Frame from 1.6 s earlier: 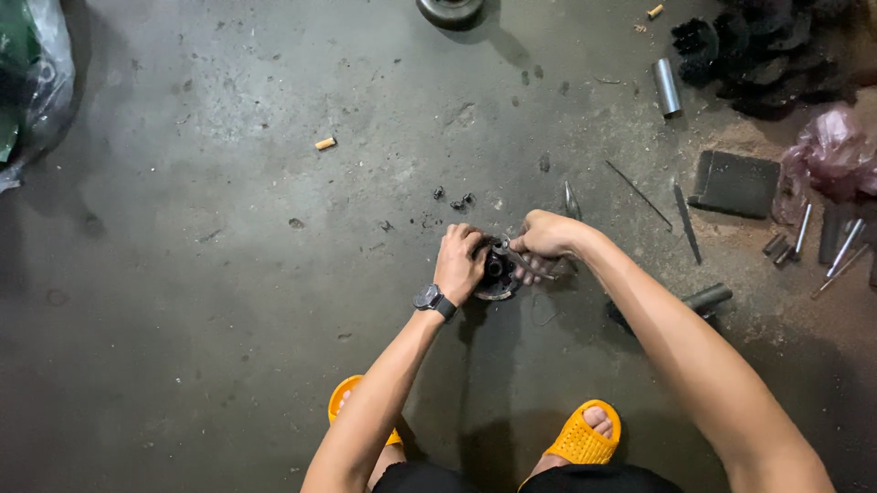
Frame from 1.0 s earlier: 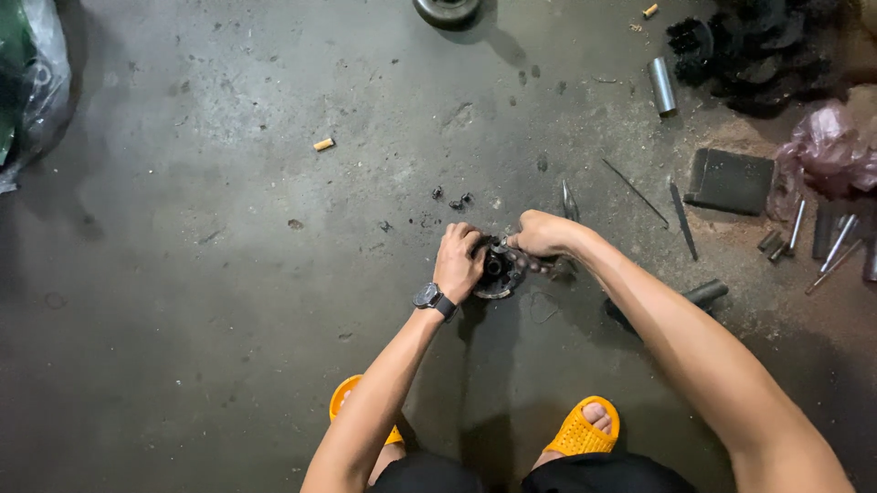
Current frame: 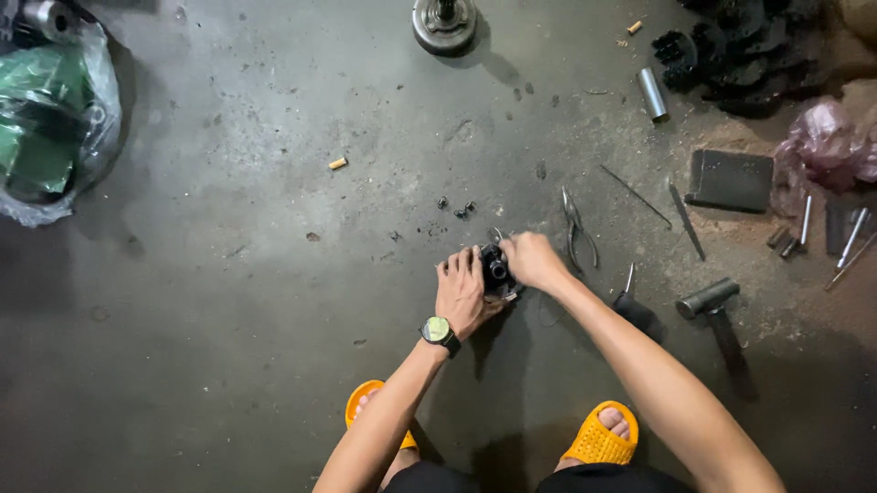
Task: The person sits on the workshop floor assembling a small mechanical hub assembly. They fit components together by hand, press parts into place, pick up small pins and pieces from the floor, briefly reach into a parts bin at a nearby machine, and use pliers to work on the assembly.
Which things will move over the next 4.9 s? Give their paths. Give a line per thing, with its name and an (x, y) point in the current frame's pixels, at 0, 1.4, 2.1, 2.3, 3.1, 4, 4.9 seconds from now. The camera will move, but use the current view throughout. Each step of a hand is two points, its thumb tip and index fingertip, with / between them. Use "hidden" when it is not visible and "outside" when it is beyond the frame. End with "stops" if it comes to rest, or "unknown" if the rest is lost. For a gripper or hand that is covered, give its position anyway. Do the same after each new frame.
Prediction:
round clutch hub assembly: (496, 273) hidden hidden hidden hidden (526, 294) (526, 294)
short-jaw metal pliers: (506, 245) hidden hidden hidden hidden (537, 231) (537, 231)
folded piece of sandpaper: hidden hidden hidden hidden outside (662, 194) (674, 194)
left hand: (507, 301)/(473, 247) outside outside outside outside (660, 176)/(658, 178) (672, 191)/(669, 199)
right hand: (502, 241)/(508, 250) outside unknown

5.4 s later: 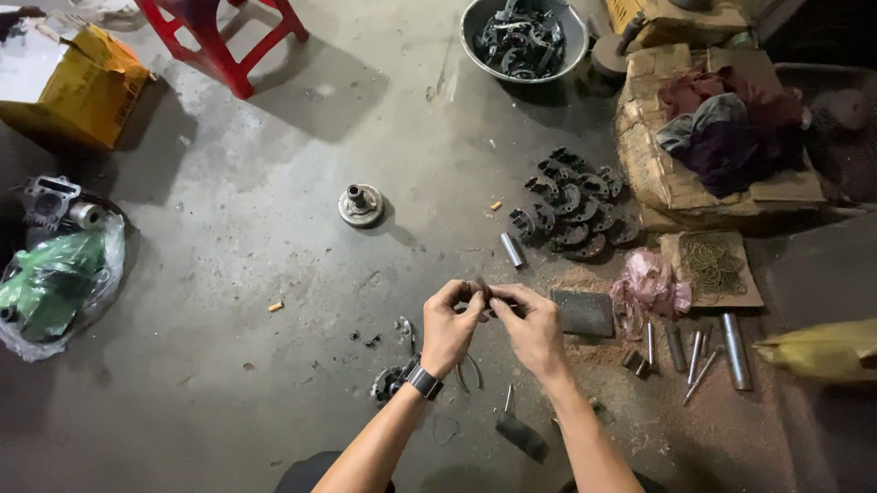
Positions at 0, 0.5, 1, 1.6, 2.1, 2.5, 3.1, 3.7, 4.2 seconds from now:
folded piece of sandpaper: (482, 297) (493, 308) (497, 310) (493, 309) (495, 309) (494, 317) (492, 321) (484, 315) (500, 295)
left hand: (481, 293)/(482, 293) (484, 308)/(484, 297) (489, 311)/(491, 303) (478, 302)/(487, 305) (482, 304)/(489, 308) (488, 309)/(482, 308) (484, 310)/(483, 310) (481, 309)/(472, 313) (468, 287)/(466, 281)
right hand: (495, 301)/(489, 288) (504, 305)/(501, 299) (503, 299)/(497, 297) (502, 301)/(495, 299) (502, 302)/(496, 300) (499, 308)/(497, 306) (498, 309)/(494, 309) (492, 329)/(486, 307) (506, 305)/(492, 301)

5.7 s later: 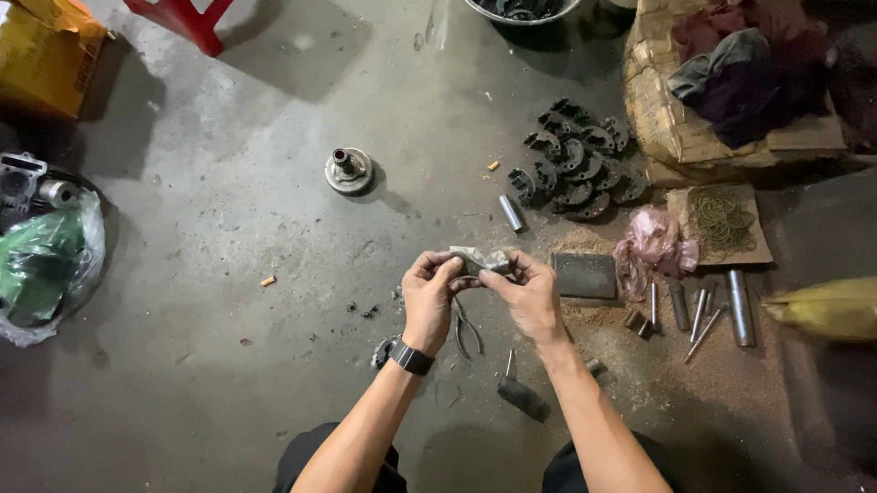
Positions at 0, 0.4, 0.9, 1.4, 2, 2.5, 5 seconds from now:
folded piece of sandpaper: (478, 262) (477, 260) (484, 274) (474, 260) (465, 247) (476, 256) (797, 382)
left hand: (454, 261)/(456, 259) (455, 261)/(454, 254) (472, 273)/(476, 267) (468, 266)/(474, 261) (461, 254)/(462, 252) (470, 259)/(473, 253) (822, 382)/(850, 374)
right hand: (485, 276)/(487, 261) (492, 276)/(489, 257) (496, 281)/(488, 266) (507, 258)/(502, 250) (493, 260)/(494, 241) (489, 267)/(484, 258) outside

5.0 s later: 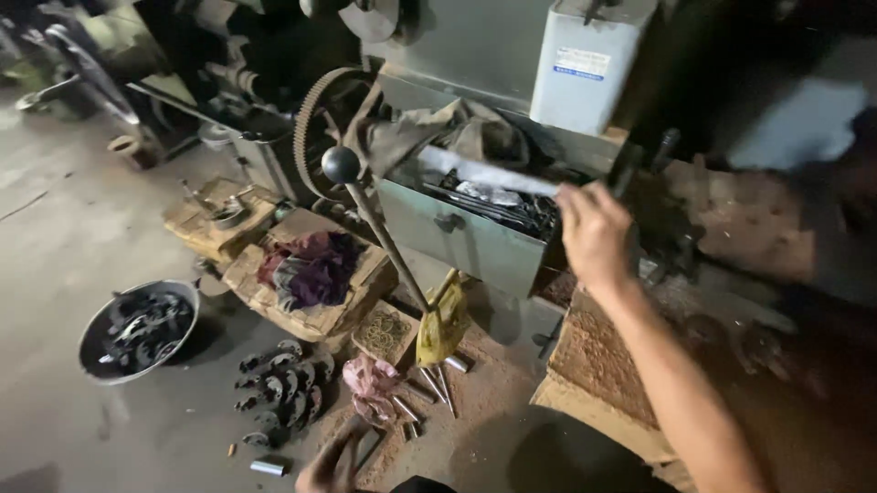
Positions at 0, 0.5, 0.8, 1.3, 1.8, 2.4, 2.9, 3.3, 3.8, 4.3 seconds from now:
metal parts bin lid: (489, 173) (488, 181) (490, 192) (471, 205) hidden hidden hidden hidden hidden hidden
folded piece of sandpaper: (349, 445) (410, 192) (410, 205) hidden hidden hidden hidden hidden hidden hidden
left hand: (365, 427)/(367, 411) (423, 204)/(415, 202) (433, 228)/(429, 209) (442, 364)/(441, 327) outside outside outside outside outside outside
right hand: (559, 203)/(560, 197) (557, 200)/(560, 194) (556, 218)/(559, 208) (547, 232)/(553, 228) (425, 398)/(420, 389) outside outside outside outside outside

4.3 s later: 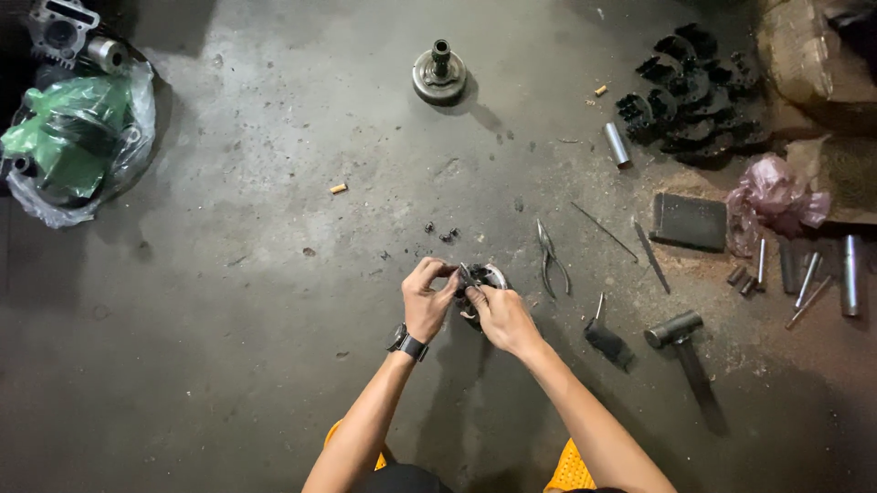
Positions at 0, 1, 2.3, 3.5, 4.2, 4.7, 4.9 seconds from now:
short-jaw metal pliers: (471, 282) (482, 294) (508, 276) (515, 283) (497, 299) stops
left hand: (455, 273)/(449, 268) (465, 282)/(464, 279) (452, 285)/(450, 282) (467, 276)/(469, 270) (473, 287)/(472, 278) stops
right hand: (470, 290)/(476, 300) (486, 293)/(482, 308) (506, 282)/(515, 296) (514, 290)/(515, 304) (500, 290)/(494, 301) (497, 283)/(499, 298) (498, 283)/(500, 297)

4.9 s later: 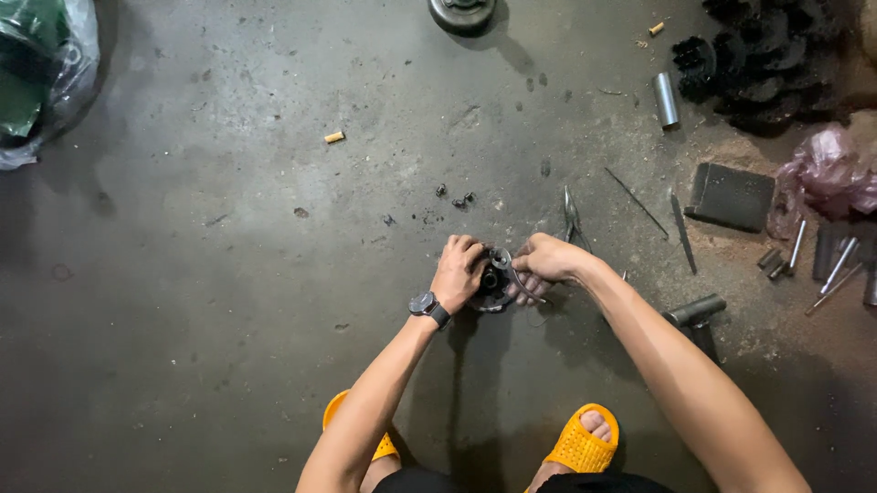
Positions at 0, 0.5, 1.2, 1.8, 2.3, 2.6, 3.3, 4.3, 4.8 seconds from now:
round clutch hub assembly: (489, 281) (490, 280) (490, 281) (489, 281) (489, 280) (489, 281) (488, 276) (488, 273) (479, 261)
short-jaw metal pliers: (513, 273) (514, 270) (513, 269) (511, 270) (513, 269) (514, 270) (513, 239) (516, 226) (524, 241)
left hand: (485, 261)/(489, 247) (485, 263)/(488, 249) (485, 261)/(488, 250) (483, 261)/(485, 249) (484, 262)/(487, 250) (485, 262)/(487, 251) (492, 312)/(470, 250) (488, 308)/(472, 243) (430, 197)/(431, 186)
right hand: (516, 259)/(516, 275) (513, 257)/(518, 277) (509, 260)/(520, 277) (507, 262)/(514, 282) (510, 259)/(517, 275) (509, 261)/(522, 278) (513, 240)/(515, 255) (516, 235)/(524, 242) (536, 251)/(539, 249)

